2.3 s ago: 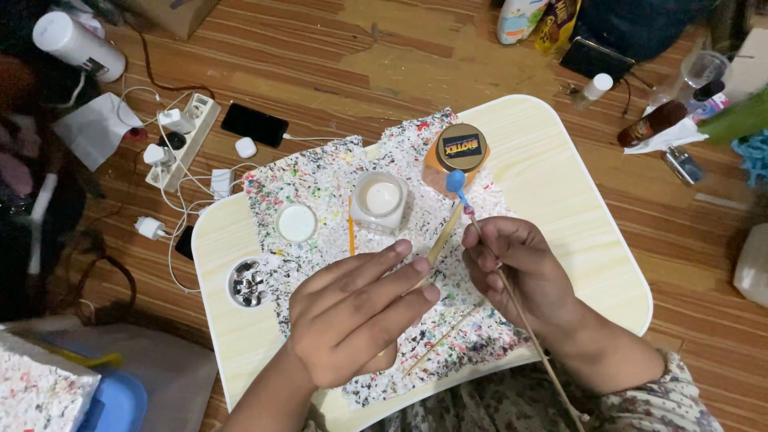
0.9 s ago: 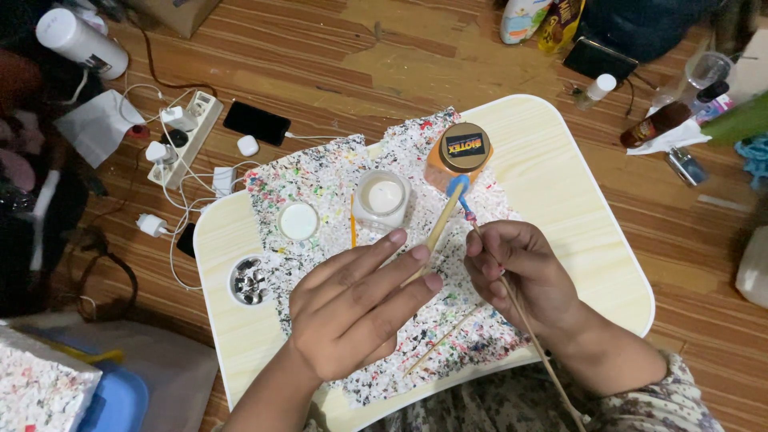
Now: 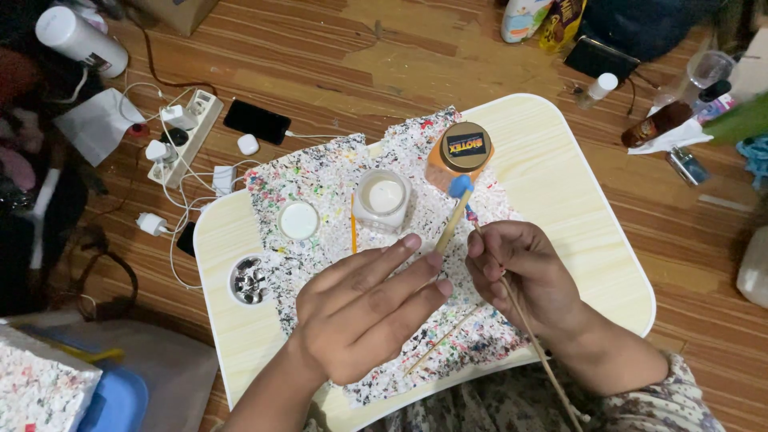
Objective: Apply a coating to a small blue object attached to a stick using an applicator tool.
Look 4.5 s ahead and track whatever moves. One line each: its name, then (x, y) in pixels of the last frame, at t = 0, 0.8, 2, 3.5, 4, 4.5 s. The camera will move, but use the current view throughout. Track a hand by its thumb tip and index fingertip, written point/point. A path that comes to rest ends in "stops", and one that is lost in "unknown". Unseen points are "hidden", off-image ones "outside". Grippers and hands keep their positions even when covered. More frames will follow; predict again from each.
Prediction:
wooden applicator brush: (439, 248) (436, 250) (410, 238) (380, 244) (394, 255) (395, 253)
small blue object on a stick: (461, 187) (462, 186) (461, 186) (438, 191) (440, 197) (445, 196)
left hand: (440, 294)/(442, 288) (436, 295)/(439, 286) (398, 281)/(408, 281) (375, 267)/(376, 258) (387, 270)/(392, 270) (389, 273)/(391, 274)
right hand: (493, 237)/(476, 253) (491, 239)/(476, 252) (490, 240)/(477, 251) (469, 240)/(455, 250) (474, 246)/(459, 257) (476, 249)/(464, 258)

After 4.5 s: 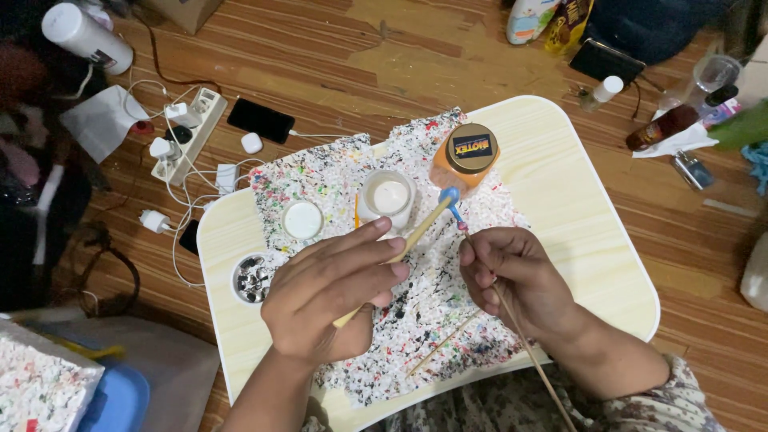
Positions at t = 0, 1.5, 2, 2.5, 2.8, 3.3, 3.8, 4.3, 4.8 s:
wooden applicator brush: (400, 252) (423, 253) (424, 253) (395, 249) (411, 268) (421, 269) (435, 270) (400, 258) (430, 255)
small blue object on a stick: (450, 196) (455, 191) (456, 191) (489, 188) (488, 193) (488, 193) (485, 193) (480, 181) (462, 187)
left hand: (394, 272)/(396, 273) (408, 310)/(425, 282) (414, 297)/(424, 283) (392, 276)/(391, 269) (406, 295)/(407, 293) (410, 299)/(420, 295) (422, 298)/(434, 296) (396, 291)/(397, 289) (413, 299)/(431, 284)
right hand: (481, 249)/(468, 258) (484, 241)/(471, 255) (484, 241)/(473, 253) (486, 239)/(483, 228) (482, 236)/(477, 231) (482, 238)/(477, 230) (481, 242)/(477, 231) (488, 236)/(474, 234) (491, 241)/(485, 255)

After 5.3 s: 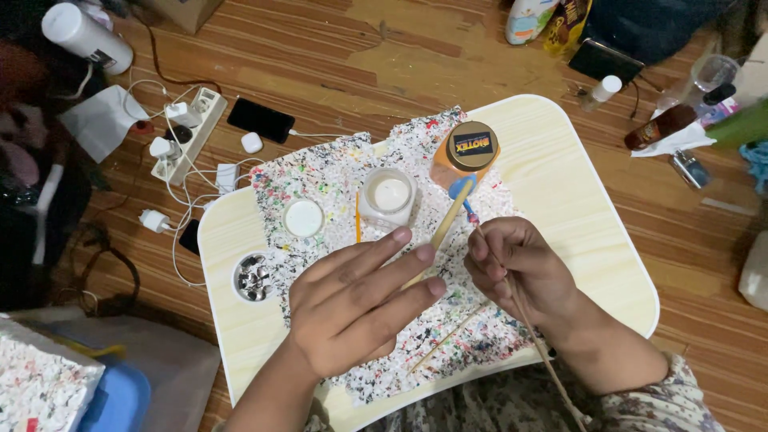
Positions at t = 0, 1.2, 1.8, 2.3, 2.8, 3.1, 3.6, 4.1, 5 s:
wooden applicator brush: (433, 246) (350, 252) outside outside outside outside (58, 387) (367, 301) outside
small blue object on a stick: (461, 188) (454, 169) (69, 253) outside outside outside outside hidden hidden
left hand: (429, 285)/(434, 284) (350, 268)/(343, 273) outside outside outside outside (65, 361)/(77, 358) (386, 294)/(394, 292) outside
right hand: (492, 242)/(487, 256) (477, 223)/(466, 231) (182, 295)/(165, 268) outside outside outside (166, 278)/(161, 273) (443, 218)/(439, 213) outside

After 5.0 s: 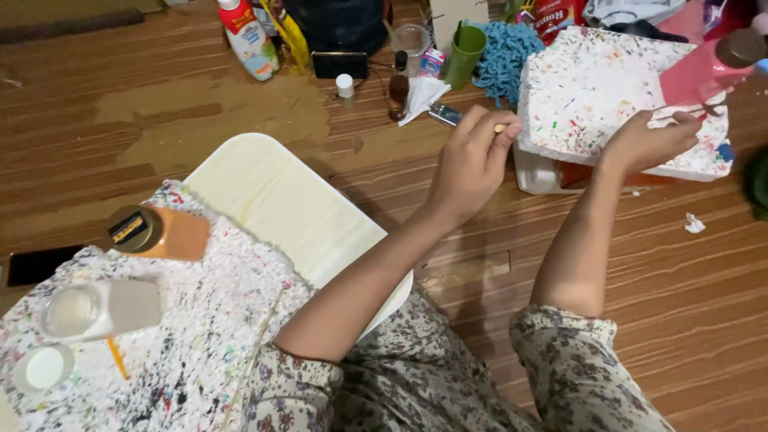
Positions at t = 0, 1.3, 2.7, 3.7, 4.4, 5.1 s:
wooden applicator brush: (499, 128) (431, 114) (15, 316) (27, 402) (48, 320) outside
small blue object on a stick: hidden hidden (111, 210) (158, 202) (171, 238) (159, 286)
left hand: (513, 132)/(515, 123) (444, 118)/(446, 112) (17, 308)/(22, 312) (18, 415)/(45, 394) (52, 311)/(55, 306) outside
right hand: (650, 115)/(678, 112) (673, 38)/(647, 40) (129, 262)/(126, 261) (176, 243)/(157, 234) (173, 262)/(170, 251) (159, 291)/(142, 293)

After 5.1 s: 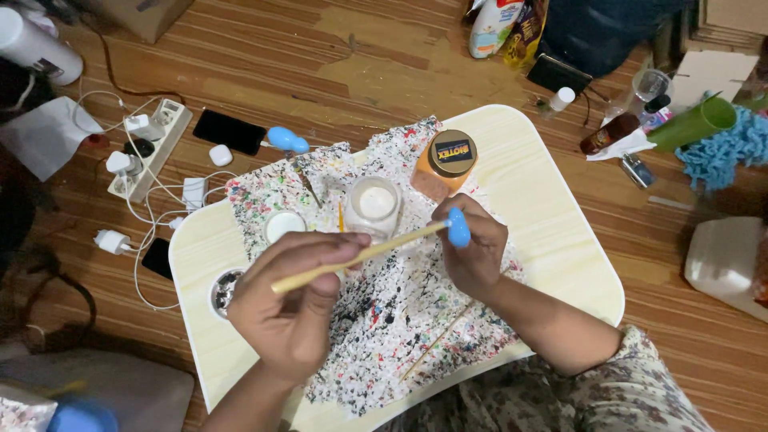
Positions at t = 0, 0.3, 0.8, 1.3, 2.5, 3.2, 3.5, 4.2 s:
wooden applicator brush: (364, 254) (392, 268) (401, 282) (395, 279) (418, 277) (429, 278) stops
left hand: (339, 271)/(352, 252) (385, 284)/(387, 269) (396, 298)/(394, 284) (392, 298)/(391, 281) (414, 300)/(418, 285) (423, 302)/(428, 288) (426, 307)/(432, 293) (424, 306)/(437, 290)

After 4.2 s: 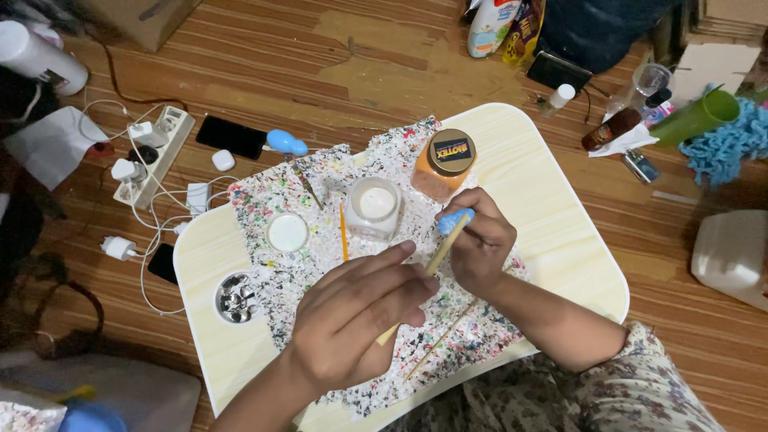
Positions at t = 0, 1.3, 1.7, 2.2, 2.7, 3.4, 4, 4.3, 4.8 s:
wooden applicator brush: (425, 276) (415, 281) (412, 274) (418, 279) (417, 272) (423, 274) (419, 266) stops
small blue object on a stick: (455, 221) (467, 209) (468, 208) (464, 207) (459, 207) (451, 203) (458, 193) (449, 196) (440, 199)
left hand: (417, 304)/(428, 288) (411, 301)/(413, 293) (410, 299)/(411, 287) (419, 301)/(419, 291) (416, 300)/(420, 282) (419, 300)/(426, 287) (416, 290)/(422, 276) (400, 294)/(413, 281) (402, 300)/(416, 280)
right hand: (447, 227)/(440, 221) (471, 214)/(441, 217) (475, 217)/(445, 216) (469, 214)/(446, 219) (469, 215)/(447, 214) (456, 219)/(441, 207) (450, 214)/(447, 201) (440, 218)/(443, 203) (433, 223)/(434, 211)

